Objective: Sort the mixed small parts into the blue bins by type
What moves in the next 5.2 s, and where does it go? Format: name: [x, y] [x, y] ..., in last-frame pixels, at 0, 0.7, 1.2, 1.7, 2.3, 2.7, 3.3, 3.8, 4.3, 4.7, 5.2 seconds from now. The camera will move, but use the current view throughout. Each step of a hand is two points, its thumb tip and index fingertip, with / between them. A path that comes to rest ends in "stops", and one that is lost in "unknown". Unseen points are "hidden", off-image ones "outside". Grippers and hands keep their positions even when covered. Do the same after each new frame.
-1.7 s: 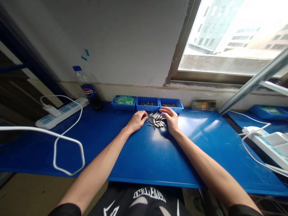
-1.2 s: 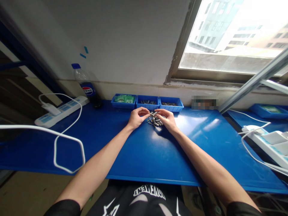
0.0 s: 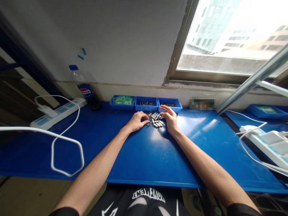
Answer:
left hand: [150, 122]/[149, 121] [150, 114]/[149, 113] [151, 119]/[150, 116] [146, 119]/[148, 117] [152, 118]/[149, 113] [152, 118]/[150, 115] [150, 124]/[149, 125] [153, 120]/[151, 116] [152, 119]/[149, 114] [150, 122]/[151, 121] [150, 124]/[149, 124]
right hand: [163, 113]/[161, 107] [156, 116]/[154, 112] [154, 115]/[153, 114] [160, 112]/[160, 106] [155, 116]/[153, 113] [155, 116]/[153, 114] [163, 112]/[162, 106] [160, 114]/[158, 111] [153, 118]/[152, 116] [161, 111]/[162, 105] [161, 112]/[161, 105]

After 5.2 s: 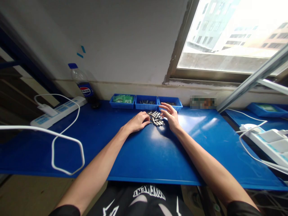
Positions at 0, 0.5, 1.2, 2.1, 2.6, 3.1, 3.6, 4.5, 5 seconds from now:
left hand: [150, 122]/[149, 122] [152, 115]/[149, 114] [154, 118]/[150, 115] [148, 119]/[151, 117] [144, 117]/[148, 115] [145, 112]/[149, 108] [151, 113]/[148, 109] [145, 116]/[152, 113] [143, 115]/[145, 116]
right hand: [161, 110]/[161, 104] [159, 111]/[158, 107] [154, 117]/[152, 115] [163, 109]/[163, 102] [162, 111]/[161, 106] [161, 111]/[160, 107] [154, 115]/[153, 113] [162, 109]/[163, 103] [162, 110]/[162, 105]

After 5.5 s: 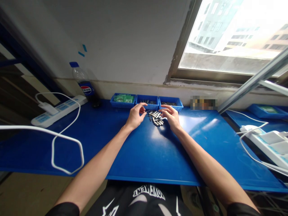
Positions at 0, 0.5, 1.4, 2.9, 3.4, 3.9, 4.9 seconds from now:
left hand: [146, 113]/[147, 106] [151, 115]/[151, 108] [147, 118]/[151, 116] [151, 111]/[151, 107] [155, 114]/[153, 112] [149, 109]/[147, 107] [145, 114]/[149, 114]
right hand: [162, 111]/[161, 107] [155, 115]/[154, 113] [163, 109]/[162, 106] [159, 111]/[158, 109] [155, 114]/[154, 113] [156, 113]/[156, 113] [158, 112]/[156, 113]

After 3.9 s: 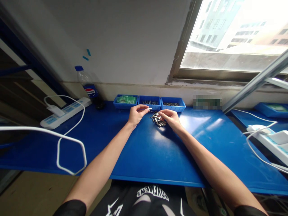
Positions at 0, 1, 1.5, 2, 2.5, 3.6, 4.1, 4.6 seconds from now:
small dark screw: hidden hidden hidden hidden hidden [156, 113] [164, 108] hidden
left hand: [151, 109]/[149, 107] [147, 115]/[151, 115] [154, 113]/[155, 112] [155, 116]/[154, 115] [150, 118]/[153, 118] [156, 115]/[155, 112] [151, 118]/[154, 117] [151, 115]/[154, 111]
right hand: [159, 113]/[158, 114] [160, 112]/[159, 114] [161, 112]/[159, 112] [159, 114]/[158, 113] [165, 110]/[166, 104] [159, 114]/[158, 113] [164, 110]/[164, 107] [166, 110]/[166, 105]

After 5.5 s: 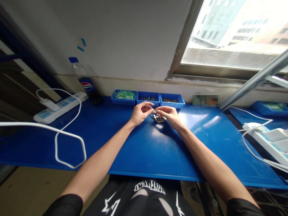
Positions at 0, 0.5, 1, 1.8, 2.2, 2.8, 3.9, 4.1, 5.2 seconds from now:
small dark screw: hidden hidden hidden [155, 110] [161, 105] hidden hidden hidden hidden
left hand: [155, 111]/[153, 106] [151, 115]/[152, 115] [151, 114]/[151, 115] [155, 112]/[153, 109] [152, 112]/[153, 110] [152, 113]/[157, 111] [149, 113]/[150, 111] [149, 110]/[149, 107] [148, 115]/[149, 115]
right hand: [157, 111]/[155, 110] [166, 104]/[164, 102] [167, 105]/[165, 103] [156, 111]/[155, 111] [162, 106]/[162, 105] [161, 111]/[158, 107] [162, 109]/[160, 106] [162, 109]/[160, 106] [164, 107]/[165, 99]

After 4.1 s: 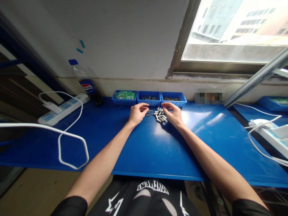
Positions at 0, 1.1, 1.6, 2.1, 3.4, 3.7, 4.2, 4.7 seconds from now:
left hand: [150, 110]/[150, 106] [150, 114]/[150, 114] [153, 110]/[153, 108] [155, 112]/[154, 106] [154, 117]/[157, 116] [152, 116]/[156, 114] [154, 118]/[154, 115] [146, 114]/[148, 114]
right hand: [164, 108]/[161, 105] [165, 106]/[166, 98] [163, 108]/[162, 103] [157, 111]/[155, 110] [167, 106]/[164, 102] stops

